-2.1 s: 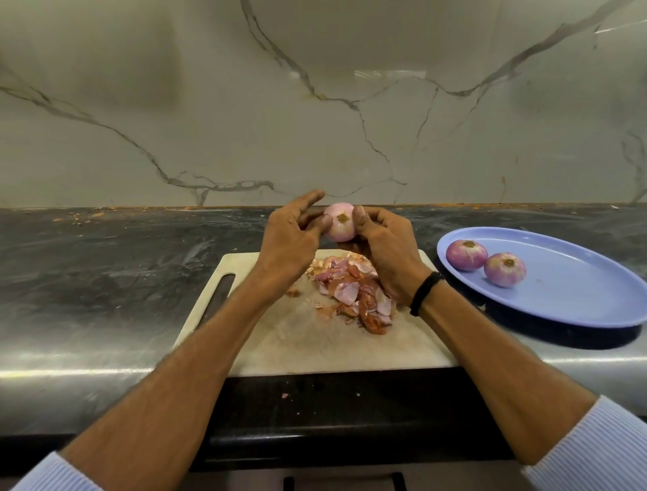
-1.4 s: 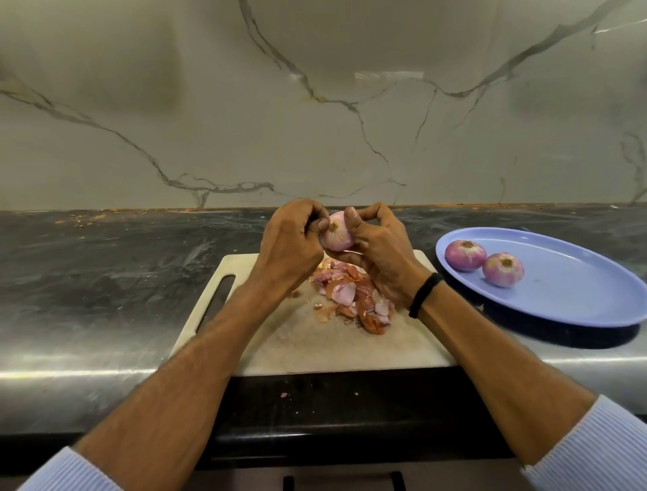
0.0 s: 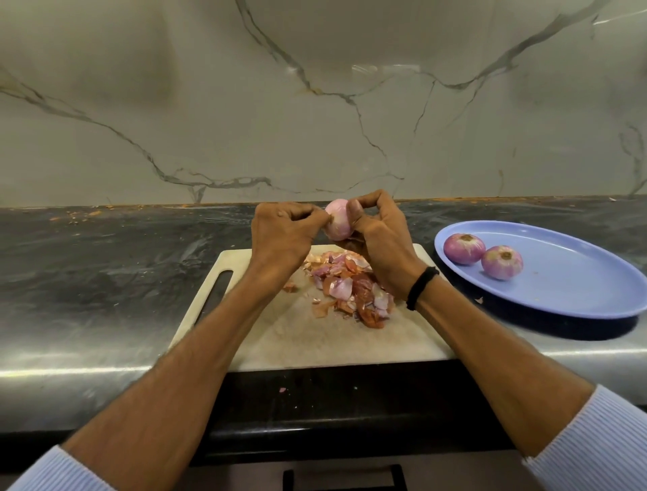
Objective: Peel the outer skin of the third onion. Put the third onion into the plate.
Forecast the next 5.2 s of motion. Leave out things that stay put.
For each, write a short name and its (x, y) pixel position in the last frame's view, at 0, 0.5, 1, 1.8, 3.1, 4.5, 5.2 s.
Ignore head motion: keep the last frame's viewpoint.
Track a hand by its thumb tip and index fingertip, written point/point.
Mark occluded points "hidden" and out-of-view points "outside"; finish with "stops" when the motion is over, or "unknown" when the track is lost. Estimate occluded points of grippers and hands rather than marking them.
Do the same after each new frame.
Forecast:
red onion: (340, 219) (345, 217) (337, 218) (351, 210) (348, 217) hidden hidden
left hand: (323, 212)/(328, 211) (332, 213)/(330, 200) (335, 219)/(324, 220) (334, 208)/(332, 193) (364, 242)/(337, 183) (335, 249)/(326, 217) (279, 210)/(288, 164)
right hand: (350, 204)/(352, 207) (352, 200)/(356, 204) (341, 210)/(348, 208) (371, 195)/(361, 201) (361, 195)/(355, 212) (543, 265)/(551, 263) (513, 236)/(515, 227)

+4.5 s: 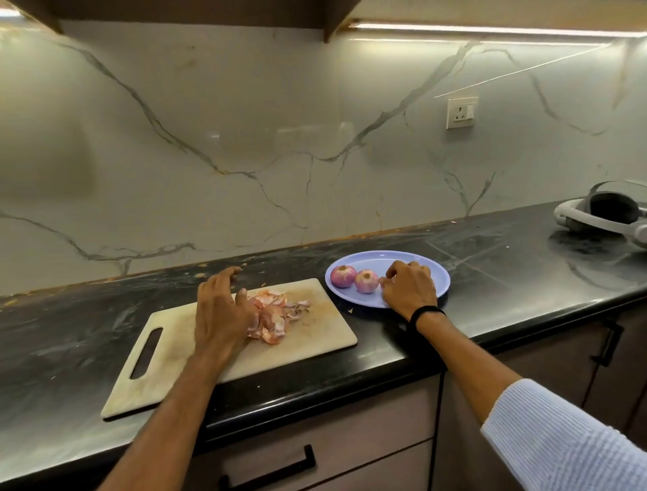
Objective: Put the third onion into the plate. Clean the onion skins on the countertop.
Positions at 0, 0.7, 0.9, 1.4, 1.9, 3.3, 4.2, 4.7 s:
white cutting board: (238, 339) (238, 339) (238, 339) (244, 334) (236, 326) (222, 301) (218, 292) (219, 282)
pile of onion skins: (271, 314) (271, 314) (271, 314) (271, 314) (271, 314) (243, 315) (244, 334) (245, 333)
left hand: (243, 293)/(233, 272) (187, 275)/(190, 244) (168, 285)/(168, 251) (168, 352)/(143, 358) (139, 325)/(131, 350) (130, 309)/(136, 311) (122, 297)/(124, 301) (118, 291)/(120, 293)
right hand: (385, 279)/(391, 276) (344, 266)/(347, 260) (344, 275)/(346, 273) (322, 310)/(335, 305) (311, 298)/(327, 301) (204, 273)/(220, 261) (191, 277)/(191, 271) (255, 270)/(253, 252)

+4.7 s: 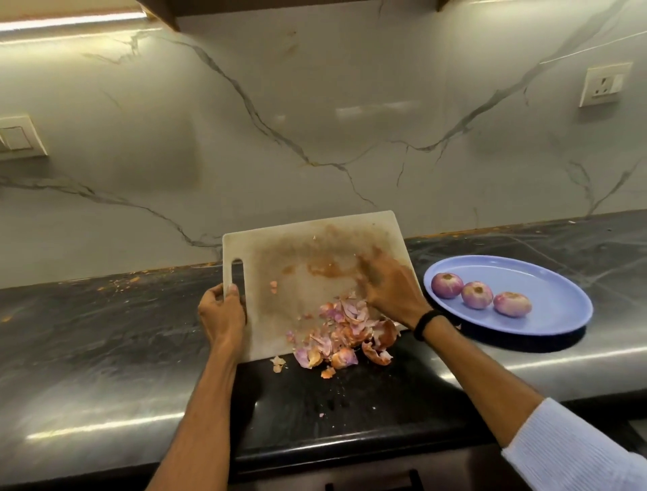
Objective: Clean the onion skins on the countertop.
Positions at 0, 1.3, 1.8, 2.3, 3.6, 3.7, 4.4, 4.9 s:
white cutting board: (318, 282) (310, 266) (309, 267) (305, 259) (302, 249) (301, 248) (277, 249) (271, 249)
pile of onion skins: (344, 337) (341, 349) (325, 354) (346, 346) stops
left hand: (229, 285)/(229, 287) (235, 265)/(212, 276) (234, 264)/(211, 276) (232, 260)/(213, 271) (228, 252)/(223, 265) (229, 251)/(223, 264) (218, 245)/(212, 262) (216, 245)/(207, 263)
right hand: (360, 275)/(357, 256) (346, 279)/(345, 244) (328, 337)/(335, 338) (396, 248)/(397, 243) (359, 274)/(355, 272) (336, 293)/(329, 291) (370, 283)/(366, 284) (334, 296)/(325, 297)

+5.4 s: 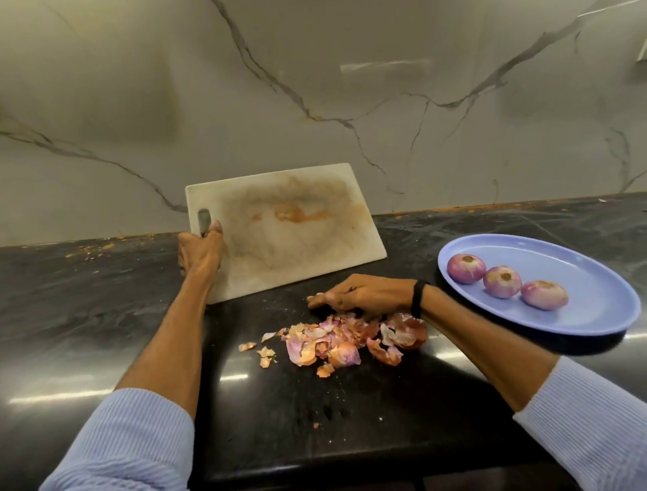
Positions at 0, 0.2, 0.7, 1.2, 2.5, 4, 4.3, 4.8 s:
white cutting board: (286, 230) (305, 241) (310, 256) (317, 262) (318, 257) stops
pile of onion skins: (346, 340) (349, 342) (346, 337) (337, 337) (340, 325) outside outside outside
left hand: (213, 214)/(206, 239) (232, 228)/(230, 247) (246, 249)/(230, 269) (234, 257)/(225, 270) (297, 299)/(344, 298) outside outside outside
right hand: (324, 299)/(314, 307) (338, 302)/(324, 311) (366, 297)/(360, 284) (368, 296)/(362, 295) (363, 289)/(342, 310) outside outside outside

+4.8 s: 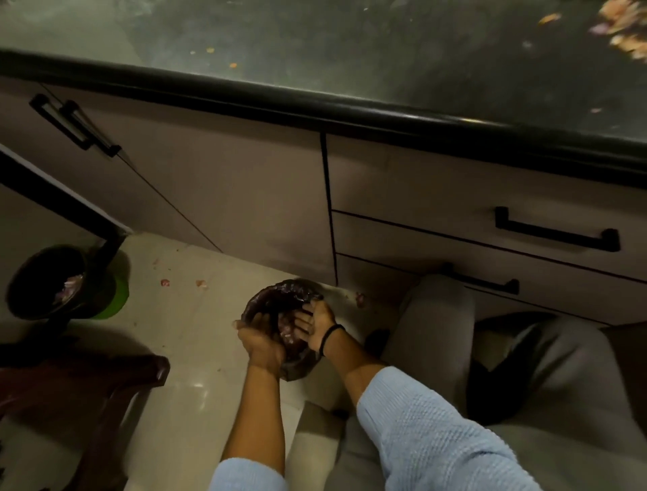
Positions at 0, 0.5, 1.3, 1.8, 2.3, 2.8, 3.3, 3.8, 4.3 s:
small onion skin scraps: (623, 26) (623, 26) (623, 26) (623, 26) (629, 77) (597, 71) (567, 65) (263, 284) hidden
left hand: (242, 321)/(269, 310) (258, 215)/(304, 208) outside outside outside outside outside (198, 270)/(248, 249) (202, 302)/(238, 292)
right hand: (310, 300)/(298, 307) (385, 205)/(360, 208) outside/(575, 23) outside outside/(588, 26) outside/(617, 3) outside/(583, 7) (281, 256)/(254, 262) (289, 277)/(273, 285)

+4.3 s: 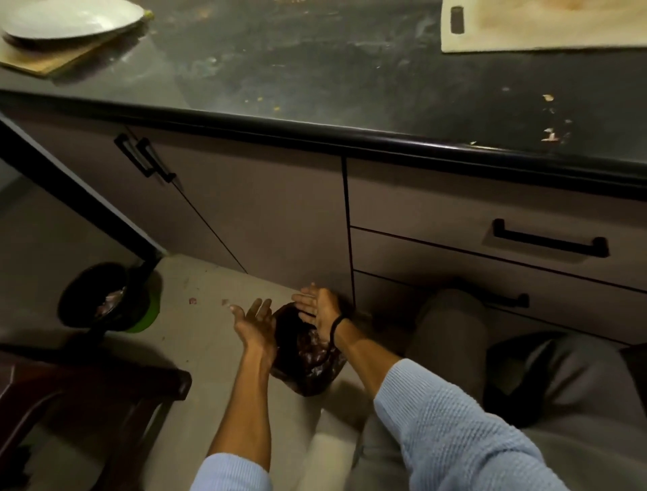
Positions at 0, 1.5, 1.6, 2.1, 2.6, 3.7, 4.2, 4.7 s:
left hand: (234, 305)/(264, 300) (467, 171)/(491, 184) (464, 168)/(484, 182) (490, 130)/(480, 131) (323, 212)/(325, 227) (385, 50)/(387, 47) (520, 31)/(483, 39) (527, 43)/(477, 48)
right hand: (311, 286)/(297, 293) (544, 137)/(539, 113) (536, 132)/(536, 116) (589, 87)/(574, 96) (458, 167)/(447, 180) (525, 96)/(517, 106) outside outside

